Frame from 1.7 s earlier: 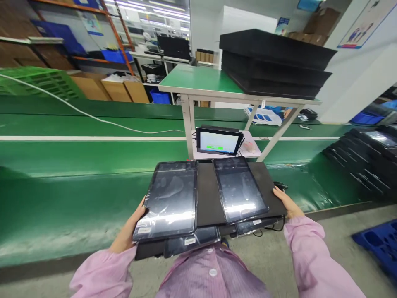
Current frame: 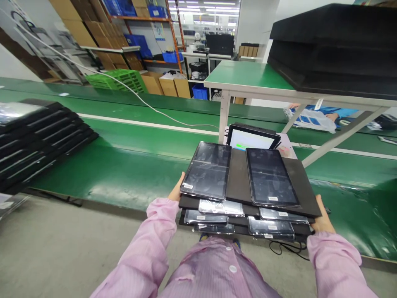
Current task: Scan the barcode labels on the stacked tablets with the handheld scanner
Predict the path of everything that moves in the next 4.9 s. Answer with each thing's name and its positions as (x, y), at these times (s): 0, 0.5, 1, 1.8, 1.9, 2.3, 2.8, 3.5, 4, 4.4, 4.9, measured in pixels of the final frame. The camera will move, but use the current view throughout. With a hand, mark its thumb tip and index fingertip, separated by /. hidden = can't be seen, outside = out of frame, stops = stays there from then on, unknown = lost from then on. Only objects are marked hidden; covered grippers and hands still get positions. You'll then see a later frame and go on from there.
thick stack of black foam trays with tablets: (239, 186) (234, 186) (234, 186) (233, 185) (235, 184) (233, 185) (228, 182) stops
black handheld barcode scanner: (328, 212) (321, 212) (343, 219) (318, 236) (314, 236) (211, 223) (178, 205) (176, 211) (166, 209) (208, 237) (221, 239)
left hand: (186, 171)/(198, 176) (188, 186)/(193, 188) unknown

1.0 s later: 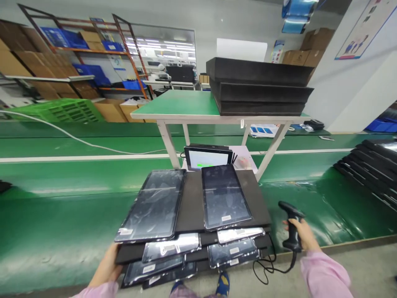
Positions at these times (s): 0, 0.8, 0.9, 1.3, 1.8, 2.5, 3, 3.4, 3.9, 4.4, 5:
thick stack of black foam trays with tablets: (193, 212) (188, 213) (189, 212) (183, 214) (175, 213) (173, 214) (175, 213) (176, 213) (178, 213) (185, 212) (188, 213)
black handheld barcode scanner: (292, 220) (245, 258) (238, 261) (116, 290) (67, 279) (59, 293) (33, 297) outside outside (221, 296) (258, 278)
right hand: (287, 220)/(289, 218) (241, 255)/(257, 223) (231, 259)/(251, 228) (121, 290)/(166, 253) (79, 276)/(132, 247) (76, 286)/(120, 266) (38, 295)/(120, 250) outside/(158, 268) outside/(182, 263) outside/(239, 260) (253, 282)/(265, 246)

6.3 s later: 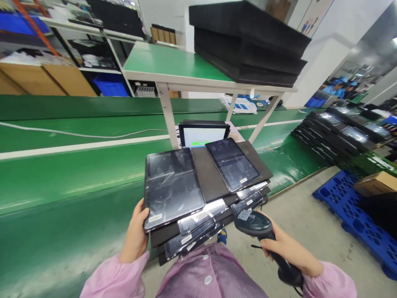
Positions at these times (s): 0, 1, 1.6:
black handheld barcode scanner: (262, 231) (213, 272) (217, 275)
right hand: (263, 244)/(256, 213) (212, 292)/(215, 242) (220, 296)/(221, 246)

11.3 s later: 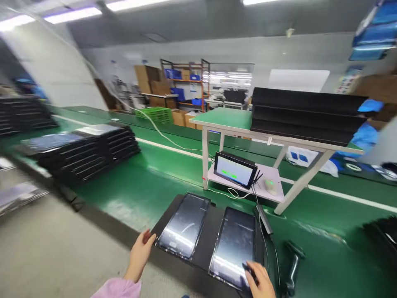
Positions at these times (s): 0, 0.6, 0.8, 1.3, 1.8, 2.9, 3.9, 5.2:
black handheld barcode scanner: (293, 261) (293, 261) (293, 261) (298, 262) (242, 295) (178, 252) (166, 273) outside
thin stack of black foam trays with tablets: (209, 238) (211, 231) (213, 226) (213, 228) (213, 229) (210, 225) (207, 226) (210, 229)
left hand: (154, 233)/(150, 229) (172, 207)/(168, 215) (177, 207)/(172, 209) unknown
right hand: (242, 269)/(240, 260) (256, 246)/(261, 252) (256, 240)/(261, 243) (288, 257)/(292, 264) (232, 297)/(242, 287) (168, 246)/(183, 243) (156, 269)/(173, 265) outside

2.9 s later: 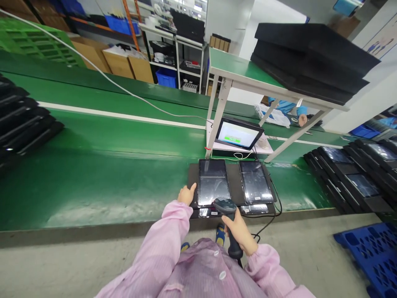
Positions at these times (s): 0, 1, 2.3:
black handheld barcode scanner: (228, 215) (225, 232) (272, 232)
left hand: (194, 184)/(188, 188) (195, 185)/(189, 188) (240, 217)/(247, 214)
right hand: (223, 216)/(227, 207) (220, 234)/(226, 224) (270, 234)/(268, 228)

